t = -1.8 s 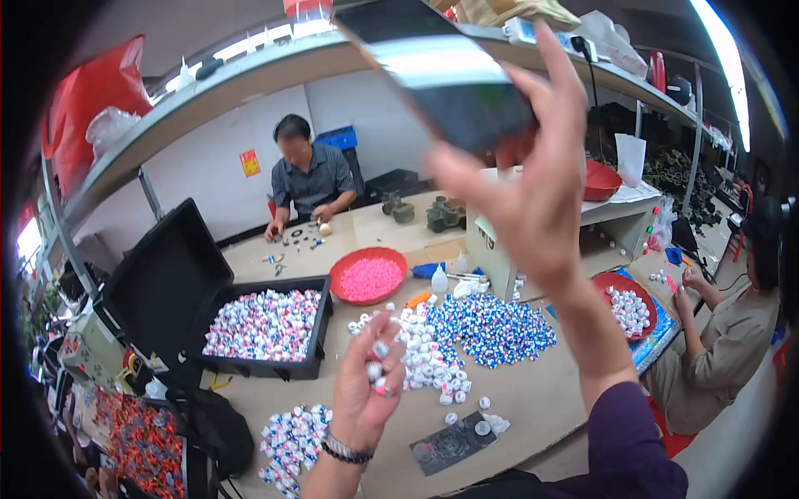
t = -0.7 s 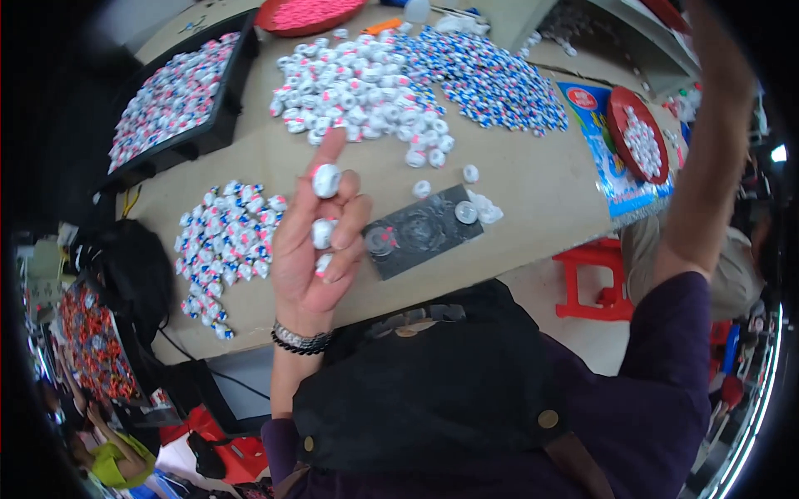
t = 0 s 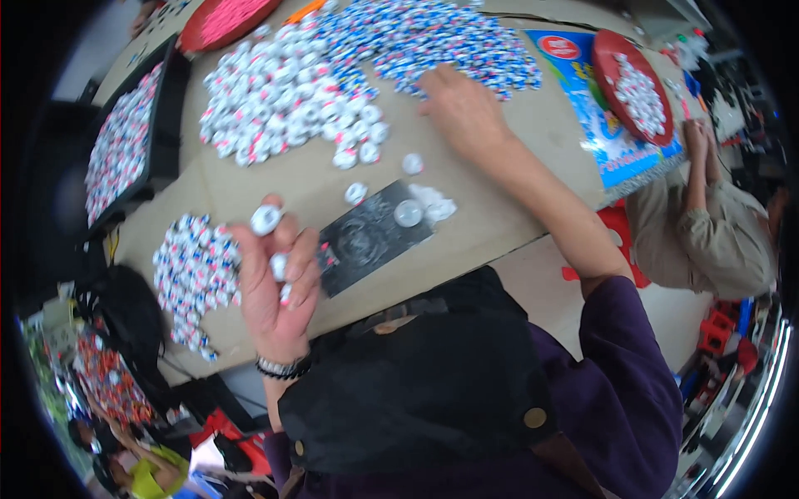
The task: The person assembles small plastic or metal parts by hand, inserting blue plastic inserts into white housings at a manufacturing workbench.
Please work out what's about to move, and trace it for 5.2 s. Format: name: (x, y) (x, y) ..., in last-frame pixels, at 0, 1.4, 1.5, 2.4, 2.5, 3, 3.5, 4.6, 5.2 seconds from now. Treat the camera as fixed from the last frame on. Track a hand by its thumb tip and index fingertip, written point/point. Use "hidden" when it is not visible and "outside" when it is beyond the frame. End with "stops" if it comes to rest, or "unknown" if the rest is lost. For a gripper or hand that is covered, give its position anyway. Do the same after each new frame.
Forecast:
white cat-head housing: (265, 220) (320, 280) (320, 282) (368, 234) (368, 233) (374, 245) (295, 250) hidden hidden
white cat-head housing: (280, 266) (319, 320) (319, 321) hidden hidden hidden hidden (272, 293) (304, 303)
white cat-head housing: (286, 294) (323, 343) (324, 344) (369, 309) (369, 306) hidden hidden (277, 343) (311, 366)
small blue insert: hidden hidden hidden (407, 205) (402, 218) (389, 246) (314, 246) hidden hidden
small blue insert: hidden hidden hidden hidden hidden hidden hidden (454, 145) (424, 195)
left hand: (230, 228)/(273, 199) (295, 280)/(327, 253) (296, 282)/(327, 256) (357, 239)/(371, 217) (359, 238)/(374, 218) (370, 250)/(368, 238) (287, 257)/(287, 240) (241, 282)/(262, 272) (274, 305)/(297, 271)
right hand: (424, 105)/(425, 92) (437, 208)/(420, 202) (436, 212)/(421, 206) (415, 203)/(409, 193) (408, 214)/(403, 203) (399, 239)/(393, 232) (364, 216)/(345, 194) (461, 138)/(450, 130) (430, 195)/(423, 183)

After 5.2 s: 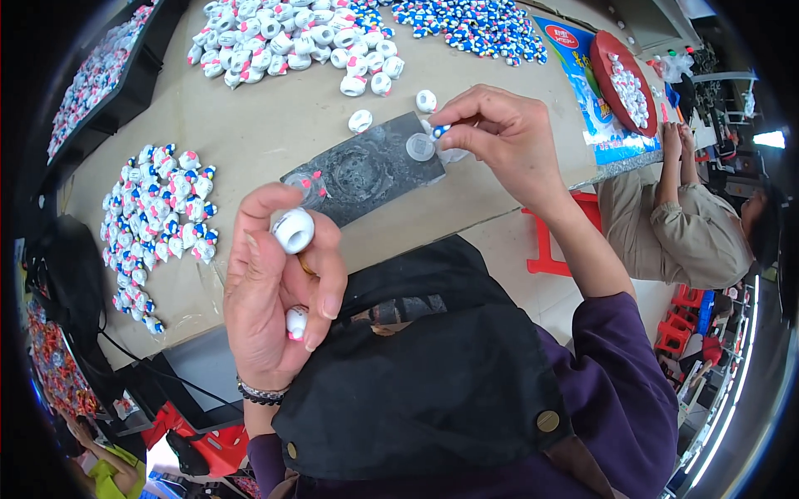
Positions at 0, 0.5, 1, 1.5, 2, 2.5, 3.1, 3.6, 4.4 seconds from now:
white cat-head housing: (293, 230) (347, 223) (386, 198) (391, 178) (396, 189) (324, 200) hidden hidden hidden
white cat-head housing: (296, 323) (325, 311) (362, 286) (381, 267) (389, 268) hidden hidden (292, 320) (358, 246)
small blue insert: (439, 131) (425, 151) (427, 138) (419, 164) (416, 186) (355, 198) hidden hidden hidden
small blue insert: hidden hidden hidden hidden hidden hidden hidden (483, 75) (435, 138)
left hand: (252, 229)/(290, 185) (310, 208)/(360, 190) (354, 188)/(401, 176) (378, 175)/(406, 162) (396, 191)/(408, 169) (311, 201)/(315, 171) (170, 205)/(148, 189) (227, 230)/(277, 206) (347, 252)/(363, 203)
right hand: (446, 132)/(441, 118) (435, 149)/(434, 140) (438, 140)/(438, 129) (429, 166)/(431, 148) (415, 192)/(430, 182) (404, 162)/(408, 124) (422, 41)/(424, 36) (496, 75)/(478, 67) (448, 134)/(439, 125)

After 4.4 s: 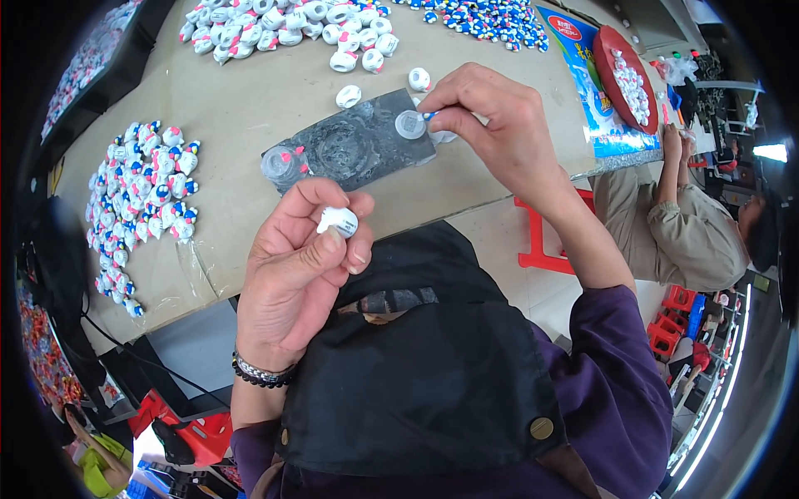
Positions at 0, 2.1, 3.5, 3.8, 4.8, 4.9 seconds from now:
white cat-head housing: (338, 222) (364, 186) hidden hidden hidden hidden
small blue insert: (428, 115) (385, 187) hidden hidden hidden hidden
left hand: (326, 228)/(346, 177) (372, 206)/(357, 163) (234, 49)/(194, 28) (264, 74)/(215, 45) (241, 71)/(230, 49) (238, 69)/(228, 49)
right hand: (442, 112)/(432, 101) (390, 194)/(386, 168) (518, 37)/(503, 29) (515, 54)/(507, 44) stops

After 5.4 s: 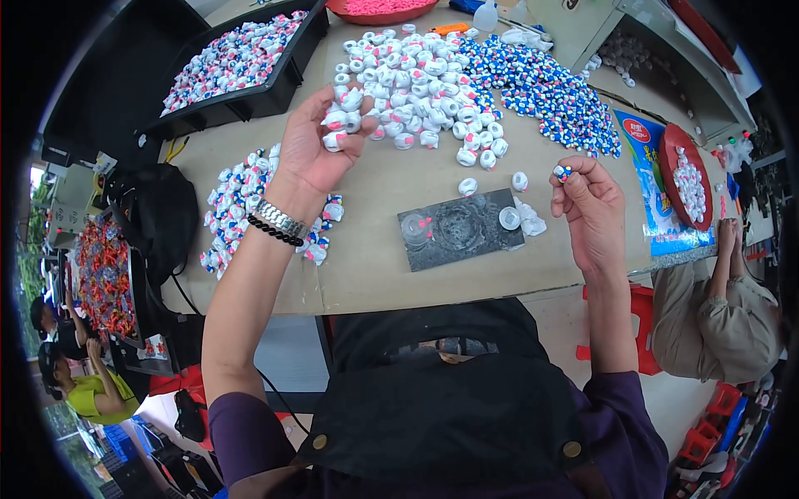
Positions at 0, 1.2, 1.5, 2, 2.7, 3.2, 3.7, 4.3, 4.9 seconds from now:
white cat-head housing: (351, 99) (369, 178) (436, 270) (460, 255) (487, 237) (486, 232) (489, 243) (339, 194) (359, 192)
handful of white cat-head housings: (338, 128) (353, 228) (424, 309) (441, 297) (468, 281) (478, 279) (488, 285) (344, 243) (330, 260)
small blue insert: (563, 172) (531, 202) (511, 213) (511, 211) (525, 200) (505, 230) (502, 246) (349, 189) (357, 181)
left hand: (338, 85)/(360, 84) (336, 159)/(390, 156) (408, 249)/(453, 254) (436, 240)/(472, 247) (468, 224)/(495, 235) (473, 225)/(495, 230) (490, 243)/(487, 242) (321, 194)/(344, 194) (309, 219)/(319, 202)
right hand: (570, 172)/(561, 162) (543, 204)/(539, 195) (525, 217)/(522, 208) (529, 221)/(523, 215) (531, 201)/(527, 194) (517, 231)/(515, 223) (510, 248)/(513, 244) (510, 38)/(516, 21) (485, 26)/(491, 15)

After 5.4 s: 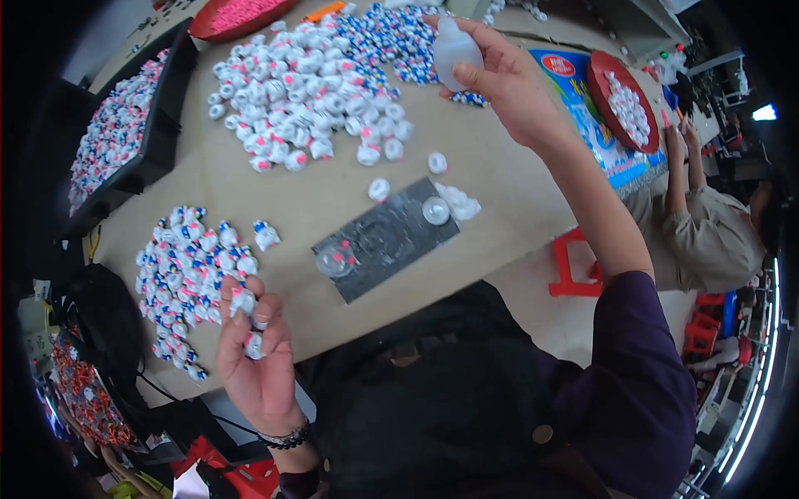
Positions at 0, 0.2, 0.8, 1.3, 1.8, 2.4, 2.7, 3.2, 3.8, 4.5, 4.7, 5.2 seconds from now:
translucent glue bottle: (456, 56) (487, 146) (479, 193) (478, 190) (477, 188) outside outside outside stops
white cat-head housing: (242, 302) (237, 310) (243, 322) (247, 318) (223, 315) (202, 289) (199, 287) (261, 330) (372, 322) (408, 276) (409, 275) (409, 317)
handful of white cat-head housings: (255, 343) (257, 351) (269, 362) (272, 356) (255, 350) (226, 321) (225, 318) (285, 362) (377, 361) (404, 328) (403, 327) (404, 352)
small blue insert: hidden hidden hidden hidden hidden hidden hidden hidden hidden (490, 157) (499, 157) (480, 190)
left hand: (236, 319)/(232, 274) (223, 320)/(236, 276) (225, 331)/(243, 292) (228, 326)/(249, 286) (197, 322)/(229, 292) (186, 295)/(197, 268) (182, 299)/(199, 260) (238, 329)/(263, 312) (340, 325)/(380, 298) (382, 273)/(416, 255) (382, 272)/(418, 252) (395, 312)/(415, 299)
right hand: (451, 67)/(435, 28) (483, 165)/(475, 122) (493, 194)/(481, 181) (495, 190)/(481, 178) (478, 208)/(460, 172) outside outside (490, 84)/(481, 72) (499, 120)/(492, 86) (493, 160)/(496, 150) (498, 160)/(499, 153) (487, 188)/(475, 180)

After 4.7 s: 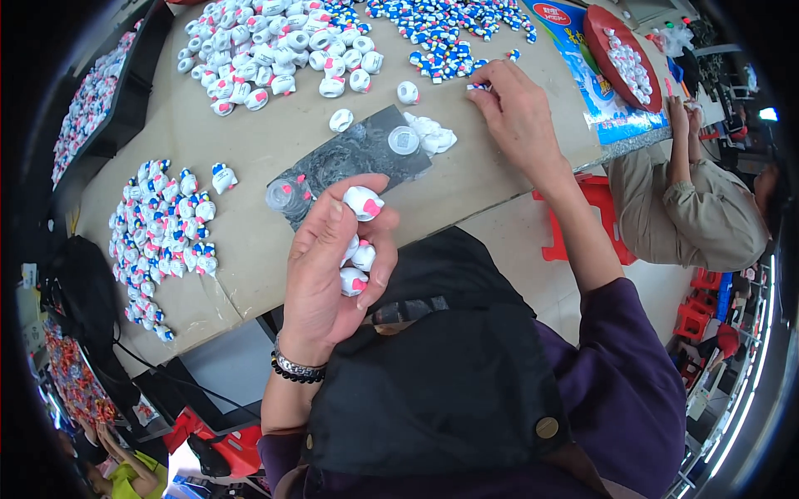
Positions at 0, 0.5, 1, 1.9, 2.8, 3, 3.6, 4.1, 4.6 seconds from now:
white cat-head housing: (363, 203) (360, 252) (364, 227) (364, 230) (376, 173) (381, 182) (242, 219) hidden hidden
handful of white cat-head housings: (357, 266) (355, 295) (352, 284) (357, 286) (348, 218) (349, 223) hidden hidden (355, 292)
small blue insert: (478, 87) (453, 116) (458, 110) hidden (406, 157) (404, 176) (262, 209) hidden hidden
small blue insert: hidden hidden hidden hidden hidden hidden hidden (493, 67) (363, 238)
left hand: (329, 198)/(376, 179) (343, 245)/(369, 231) (344, 225)/(385, 202) (349, 227)/(379, 210) (375, 180)/(378, 160) (385, 191)/(380, 171) (244, 228)/(237, 205) (144, 235)/(132, 233) (339, 232)/(364, 211)
right hand: (476, 91)/(478, 82) (460, 112)/(446, 105) (469, 102)/(456, 99) (434, 130)/(417, 125) (417, 162)/(411, 141) (411, 178)/(408, 163) (458, 115)/(459, 84) (484, 76)/(493, 69) (378, 245)/(364, 232)

